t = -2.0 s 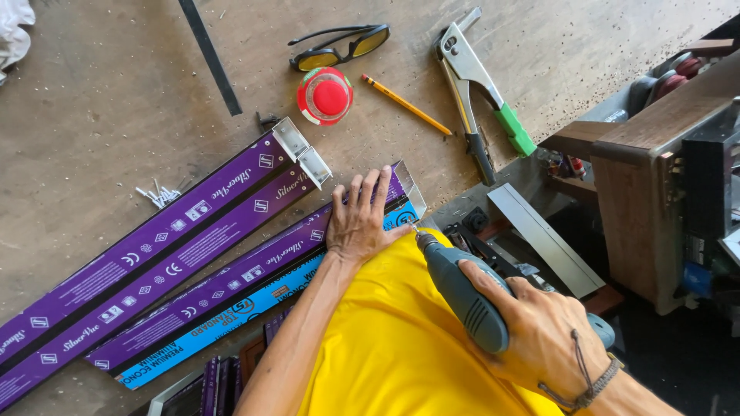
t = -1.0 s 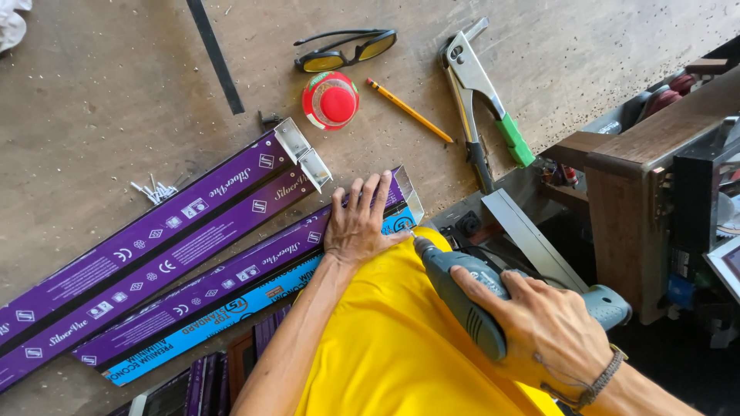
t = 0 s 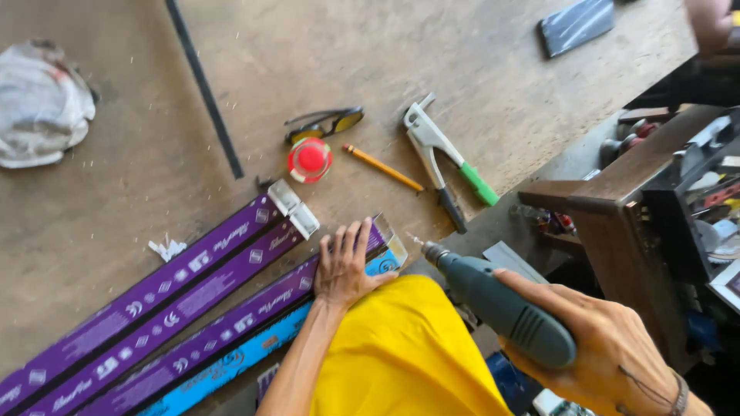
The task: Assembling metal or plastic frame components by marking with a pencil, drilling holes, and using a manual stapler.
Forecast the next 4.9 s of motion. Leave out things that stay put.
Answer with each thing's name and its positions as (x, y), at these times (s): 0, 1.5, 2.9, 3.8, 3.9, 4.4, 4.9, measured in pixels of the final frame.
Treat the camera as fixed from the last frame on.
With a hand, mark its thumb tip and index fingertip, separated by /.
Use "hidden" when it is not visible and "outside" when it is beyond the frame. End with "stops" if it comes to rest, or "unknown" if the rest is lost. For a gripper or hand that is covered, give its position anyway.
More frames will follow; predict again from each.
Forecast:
blue-gray electric drill: (503, 305) (513, 260) (463, 333) (443, 287) (440, 284) (431, 279) (426, 281)
left hand: (399, 272)/(367, 220) (379, 237)/(356, 220) (364, 239)/(354, 225) (389, 251)/(362, 222) (388, 248)/(363, 224) (379, 242)/(360, 227) (377, 242)/(360, 227)
right hand: (509, 348)/(498, 270) (520, 296)/(514, 237) (455, 366)/(471, 312) (444, 322)/(446, 263) (443, 317)/(440, 260) (435, 309)/(428, 252) (430, 312)/(423, 253)

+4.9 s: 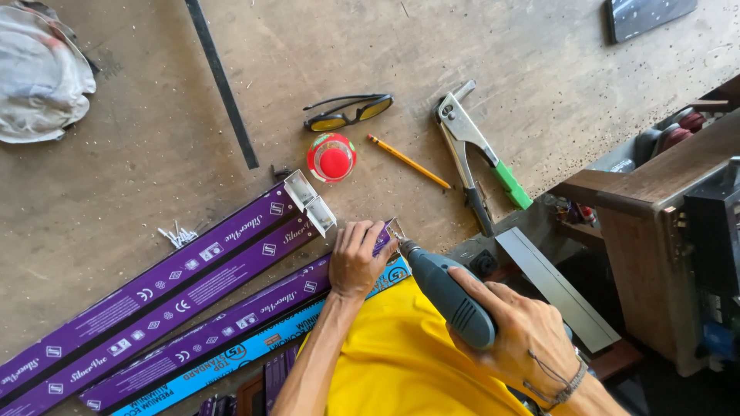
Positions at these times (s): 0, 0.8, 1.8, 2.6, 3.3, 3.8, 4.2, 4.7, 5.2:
blue-gray electric drill: (452, 297) (443, 298) (440, 289) (442, 291) (475, 305) (462, 311) (456, 310) (453, 309) (443, 311)
left hand: (399, 242)/(381, 223) (397, 239)/(382, 222) (397, 246)/(377, 225) (397, 247)/(377, 226) (408, 260)/(381, 223) (413, 257)/(378, 224) (410, 251)/(378, 223) (406, 249)/(379, 224) (409, 256)/(379, 224)
right hand: (454, 330)/(451, 266) (435, 340)/(440, 266) (453, 329)/(430, 253) (464, 324)/(426, 262) (493, 355)/(471, 269) (477, 361)/(461, 279) (480, 369)/(455, 278) (472, 366)/(451, 278) (452, 361)/(437, 278)

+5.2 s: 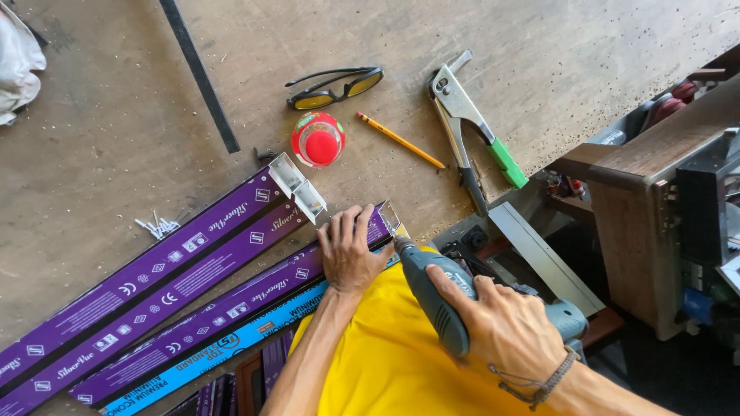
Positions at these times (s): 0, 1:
right hand: (447, 344)/(431, 263) (473, 299)/(414, 269)

